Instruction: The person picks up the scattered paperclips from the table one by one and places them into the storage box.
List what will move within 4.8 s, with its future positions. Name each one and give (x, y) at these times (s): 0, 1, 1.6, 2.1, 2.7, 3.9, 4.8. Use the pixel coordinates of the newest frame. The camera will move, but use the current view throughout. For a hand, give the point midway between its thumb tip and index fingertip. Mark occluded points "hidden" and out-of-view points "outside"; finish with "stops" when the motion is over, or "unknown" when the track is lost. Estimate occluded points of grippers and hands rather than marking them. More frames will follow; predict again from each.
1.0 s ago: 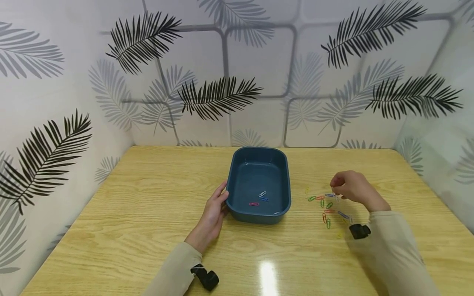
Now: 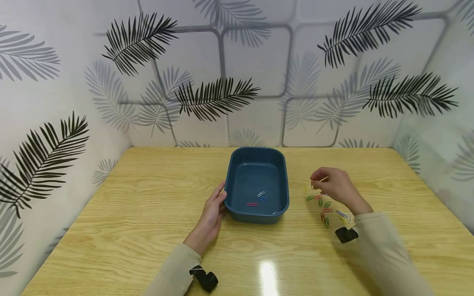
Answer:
red paperclip: (312, 184) (289, 189) (286, 188) (262, 203) stops
right hand: (306, 179) (286, 183) (284, 183) (283, 183) (286, 182) (323, 184) (328, 194)

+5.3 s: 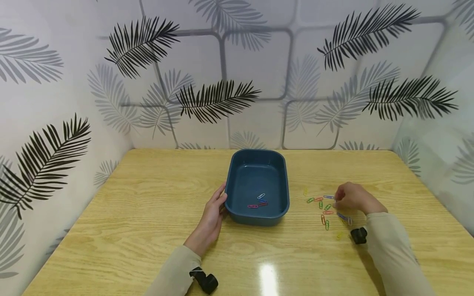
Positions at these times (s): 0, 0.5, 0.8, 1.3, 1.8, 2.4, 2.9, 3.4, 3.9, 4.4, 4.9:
white paperclip: (335, 201) (334, 202) (333, 202) (330, 197) (323, 191) (310, 189) (301, 190) (288, 193) (284, 193) (261, 208) (261, 208)
right hand: (329, 199) (328, 199) (327, 198) (322, 192) (314, 182) (304, 181) (295, 183) (285, 188) stops

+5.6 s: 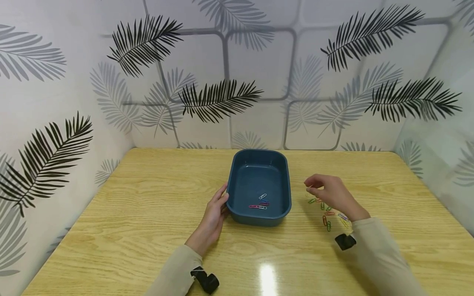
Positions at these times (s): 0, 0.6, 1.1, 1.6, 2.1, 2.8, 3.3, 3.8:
blue paperclip: (329, 197) (329, 197) (329, 197) (328, 199) (329, 199) (327, 197) (321, 190) (312, 188)
right hand: (302, 184) (317, 187) (322, 192) (324, 197) (325, 198) (321, 193) (314, 185) (306, 182)

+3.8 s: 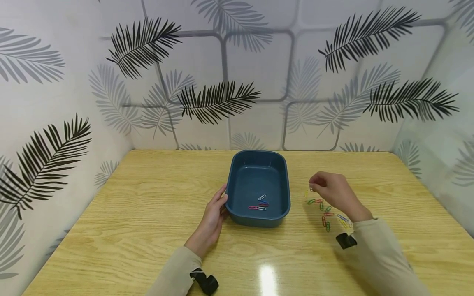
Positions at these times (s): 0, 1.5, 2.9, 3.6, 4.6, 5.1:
blue paperclip: (311, 188) (286, 194) (259, 212) stops
blue paperclip: (342, 218) (342, 218) (342, 218) (342, 218) (340, 214) (337, 208)
right hand: (305, 182) (284, 189) (292, 189) (326, 199) (333, 208) (331, 202)

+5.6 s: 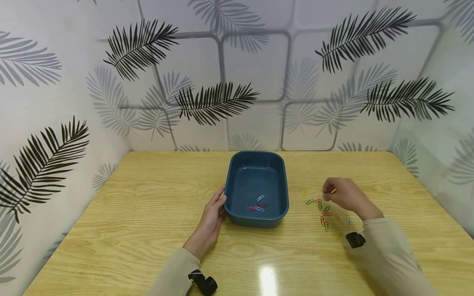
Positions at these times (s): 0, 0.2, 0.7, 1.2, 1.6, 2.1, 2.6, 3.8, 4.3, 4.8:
blue paperclip: (325, 198) (317, 194) (302, 191) (289, 196) (285, 198) (257, 215) stops
white paperclip: (348, 222) (348, 222) hidden hidden hidden hidden hidden (347, 220) (344, 215) (333, 204)
right hand: (318, 193) (311, 188) (297, 186) (285, 191) (282, 194) (281, 194) (284, 193) (339, 211) (340, 210) (325, 197)

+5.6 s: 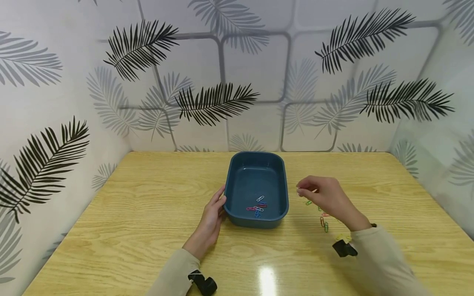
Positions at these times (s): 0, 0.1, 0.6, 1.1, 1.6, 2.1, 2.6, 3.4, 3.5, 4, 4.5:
white paperclip: (298, 192) (295, 193) (287, 197) (286, 198) (264, 213) stops
yellow paperclip: (304, 193) (304, 193) (304, 193) (304, 193) (304, 193) (304, 193) (304, 193) (304, 193) (303, 193) (299, 187) (294, 183)
right hand: (294, 188) (291, 189) (284, 192) (283, 193) (284, 193) (295, 175) (297, 181) (299, 191) (299, 192) (294, 184) (291, 180)

